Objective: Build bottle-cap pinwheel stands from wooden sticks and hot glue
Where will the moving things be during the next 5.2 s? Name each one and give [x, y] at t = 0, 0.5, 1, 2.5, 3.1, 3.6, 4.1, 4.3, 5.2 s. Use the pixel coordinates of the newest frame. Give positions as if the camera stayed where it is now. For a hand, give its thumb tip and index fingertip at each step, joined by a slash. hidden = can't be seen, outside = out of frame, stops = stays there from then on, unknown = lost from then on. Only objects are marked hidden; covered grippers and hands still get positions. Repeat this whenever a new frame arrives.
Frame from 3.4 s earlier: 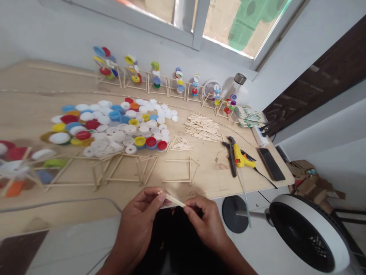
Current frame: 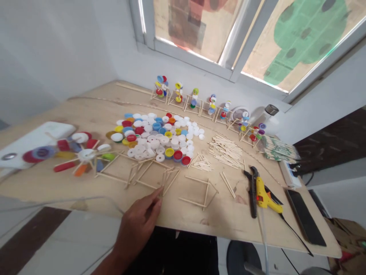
wooden stick triangle: [169, 180] [168, 181] [167, 182] [173, 187] [172, 187] [172, 187] [174, 188] [175, 188] [179, 186]
left hand: [159, 202]/[162, 189] [158, 203]/[160, 196] [158, 202]/[160, 197] [171, 197]/[168, 194] [173, 197]/[169, 196] [172, 197]/[168, 196] [174, 197]/[170, 197] [176, 197]/[172, 197] [181, 195]/[178, 193]

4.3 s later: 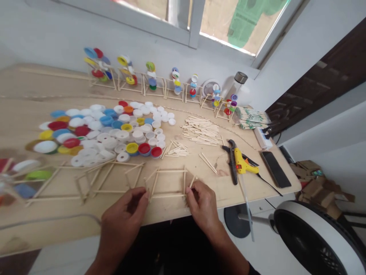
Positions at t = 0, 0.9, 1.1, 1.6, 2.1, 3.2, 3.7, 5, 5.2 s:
yellow hot glue gun: [241, 163] [241, 163] [241, 163] [241, 163] [241, 163] [241, 163] [240, 161] [202, 211] [186, 207]
wooden stick triangle: [152, 183] [158, 179] stops
left hand: [148, 194]/[146, 195] [155, 190]/[153, 189] [155, 191]/[152, 189] stops
right hand: [189, 188]/[190, 199] [192, 186]/[192, 195] [192, 187]/[191, 194] [197, 197]/[193, 195] [163, 210]/[155, 203] [239, 185]/[233, 176] [249, 172]/[243, 161] [200, 223]/[201, 223] [187, 215]/[187, 216]

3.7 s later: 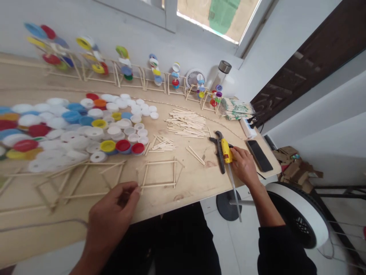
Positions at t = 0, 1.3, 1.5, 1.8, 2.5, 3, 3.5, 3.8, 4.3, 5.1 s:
yellow hot glue gun: [226, 151] [188, 202] [173, 200] [166, 201] [164, 201] [165, 201] [165, 200] [170, 201] [202, 161] [191, 149]
right hand: [235, 160]/[230, 150] [187, 214]/[189, 213] [174, 208]/[175, 209] [167, 209]/[168, 207] [164, 208]/[168, 208] [165, 209]/[168, 209] [165, 208]/[168, 208] [171, 210]/[175, 211] [195, 172]/[199, 176] [186, 156]/[184, 158]

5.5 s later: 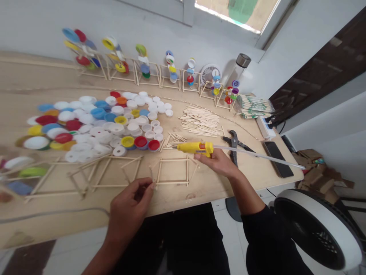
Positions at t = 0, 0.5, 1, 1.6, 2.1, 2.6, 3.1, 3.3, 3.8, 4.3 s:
yellow hot glue gun: [197, 148] [194, 148] [193, 147] [193, 148] [192, 149] [193, 150] [185, 152] [187, 147] [180, 149] [180, 149]
right hand: [195, 156]/[191, 154] [192, 156]/[191, 160] [191, 156]/[190, 160] [190, 157]/[189, 159] [188, 157]/[188, 160] [189, 158]/[186, 156] [185, 162]/[187, 163] [184, 157]/[184, 160] [178, 161]/[172, 157] [178, 160]/[175, 159]

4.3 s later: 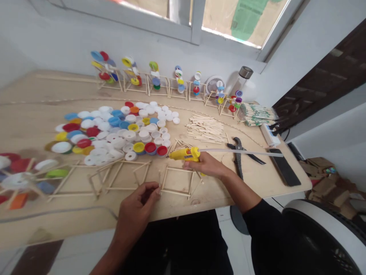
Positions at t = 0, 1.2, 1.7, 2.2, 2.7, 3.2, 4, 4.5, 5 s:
yellow hot glue gun: [186, 155] [189, 159] [185, 162] stops
right hand: [184, 165]/[181, 164] [188, 169]/[186, 166] [184, 172]/[186, 170] stops

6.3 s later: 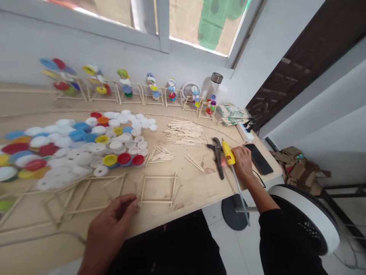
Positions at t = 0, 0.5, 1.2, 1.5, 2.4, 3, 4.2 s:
left hand: [137, 202]/[134, 202] [137, 202]/[134, 201] [138, 201]/[134, 199] [140, 198]/[132, 189] [140, 195]/[133, 182] stops
right hand: [234, 156]/[229, 153] [233, 163]/[231, 152] [175, 194]/[177, 176] [173, 190]/[171, 178] [167, 181]/[165, 172] [172, 162]/[169, 160] [153, 173]/[152, 177]

